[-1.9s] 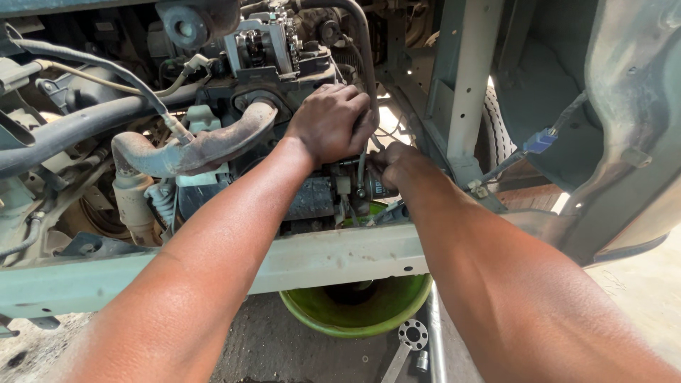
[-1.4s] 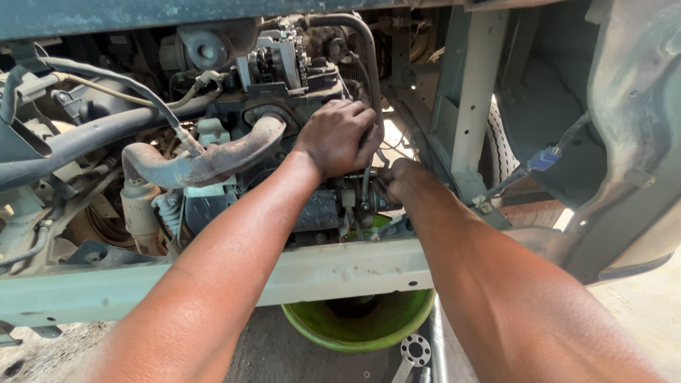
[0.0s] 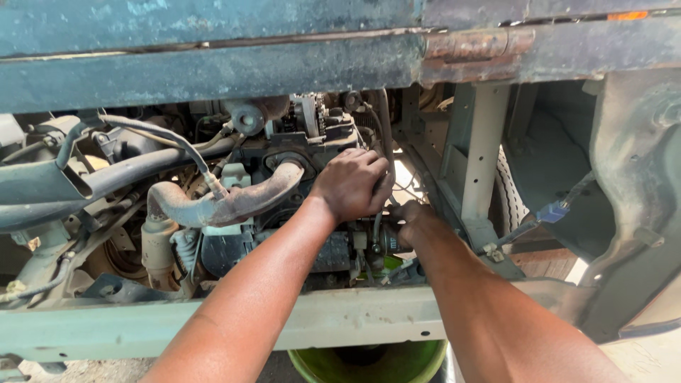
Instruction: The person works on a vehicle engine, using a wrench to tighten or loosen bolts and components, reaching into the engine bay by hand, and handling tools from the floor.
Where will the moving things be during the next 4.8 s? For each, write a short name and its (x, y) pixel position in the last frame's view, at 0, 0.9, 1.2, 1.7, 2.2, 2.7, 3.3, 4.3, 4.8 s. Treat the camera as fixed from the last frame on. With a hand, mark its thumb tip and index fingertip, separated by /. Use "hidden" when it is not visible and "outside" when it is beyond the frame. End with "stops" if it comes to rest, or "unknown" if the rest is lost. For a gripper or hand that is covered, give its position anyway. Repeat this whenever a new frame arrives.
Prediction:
left hand: (389, 179)/(380, 174) (390, 181)/(380, 176) (390, 182)/(381, 175) (387, 187)/(380, 176) (387, 188)/(380, 170) (386, 190)/(379, 165) (386, 190)/(377, 162) (391, 193)/(378, 167) (395, 196)/(380, 170)

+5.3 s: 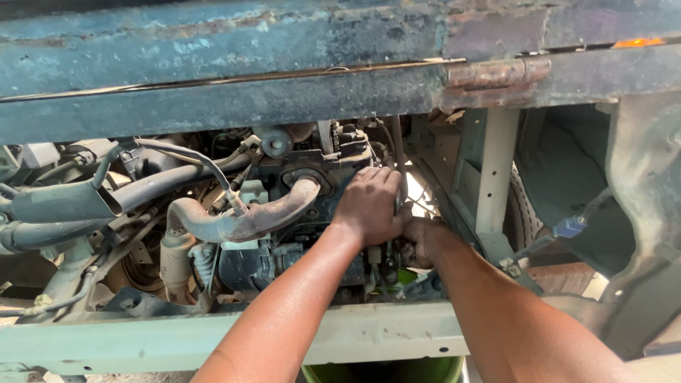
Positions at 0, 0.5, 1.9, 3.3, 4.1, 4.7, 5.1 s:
left hand: (407, 207)/(392, 183) (407, 212)/(395, 183) (414, 226)/(402, 190) (392, 225)/(393, 219) (391, 222)/(392, 218) (395, 226)/(394, 220) (405, 223)/(399, 217)
right hand: (392, 226)/(397, 232) (391, 234)/(399, 239) (406, 227)/(422, 233) (417, 244)/(420, 232) (403, 272)/(406, 254) (409, 276)/(411, 262) (405, 272)/(400, 250)

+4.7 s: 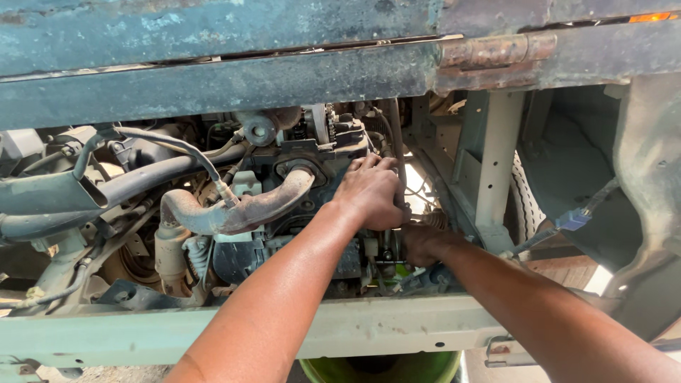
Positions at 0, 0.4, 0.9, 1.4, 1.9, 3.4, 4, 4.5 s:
left hand: (393, 217)/(393, 210) (404, 213)/(397, 207) (418, 215)/(405, 203) (413, 218)/(402, 205) (408, 219)/(401, 206) (414, 214)/(402, 204) stops
right hand: (409, 267)/(411, 253) (404, 264)/(400, 241) (410, 252)/(404, 250) (405, 248)/(395, 234) (403, 253)/(403, 248) (412, 253)/(404, 246) (405, 251)/(391, 244) (399, 251)/(389, 240)

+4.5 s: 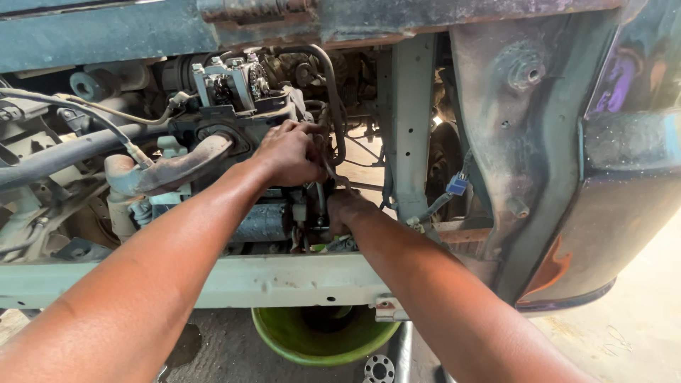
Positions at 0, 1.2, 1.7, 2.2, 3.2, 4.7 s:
left hand: (322, 182)/(315, 173) (317, 182)/(316, 171) (315, 183)/(314, 170) (309, 180)/(310, 161) (304, 185)/(303, 169) (300, 186)/(301, 175)
right hand: (339, 226)/(333, 216) (346, 228)/(344, 227) (345, 226)/(346, 225) stops

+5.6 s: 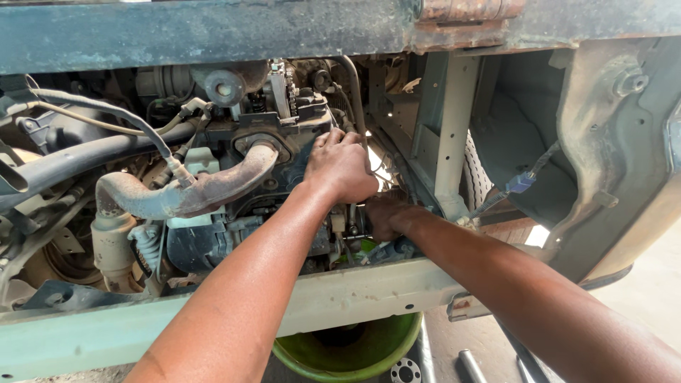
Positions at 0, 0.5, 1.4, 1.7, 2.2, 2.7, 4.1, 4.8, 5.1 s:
small steel socket wrench: hidden hidden hidden hidden hidden hidden hidden (381, 197) (396, 207)
left hand: (365, 185)/(363, 179) (366, 185)/(363, 178) (366, 184)/(360, 175) (366, 185)/(362, 175) (363, 185)/(362, 178) (362, 187)/(361, 179) (363, 185)/(361, 177) (382, 153)/(372, 161) (387, 200)/(374, 195)
right hand: (378, 235)/(376, 224) (376, 236)/(376, 224) (377, 238)/(374, 227) (380, 236)/(377, 224) (375, 231)/(374, 223) (376, 239)/(376, 225) (365, 241)/(377, 228) (383, 205)/(400, 167) (391, 217)/(392, 192)

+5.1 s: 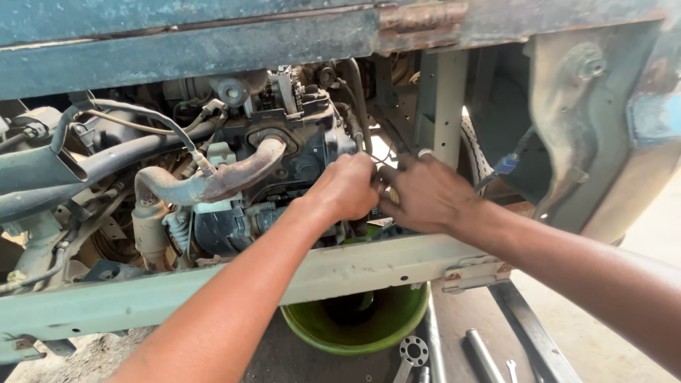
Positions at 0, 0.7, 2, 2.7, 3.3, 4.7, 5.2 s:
long silver ring wrench: hidden hidden (509, 365) (516, 330) (509, 336) (513, 350) (514, 351)
small steel socket wrench: (387, 191) (467, 232) hidden hidden hidden hidden hidden
left hand: (380, 185)/(370, 182) (444, 242)/(448, 247) (448, 341)/(436, 344) (539, 364)/(541, 370) (476, 334)/(466, 331) (441, 337)/(433, 326) (430, 335)/(427, 327)
right hand: (382, 200)/(385, 178) (485, 250)/(493, 234) (517, 347)/(516, 341) (522, 340)/(515, 340) (493, 337)/(504, 330) (500, 350)/(503, 349) (500, 350)/(503, 351)

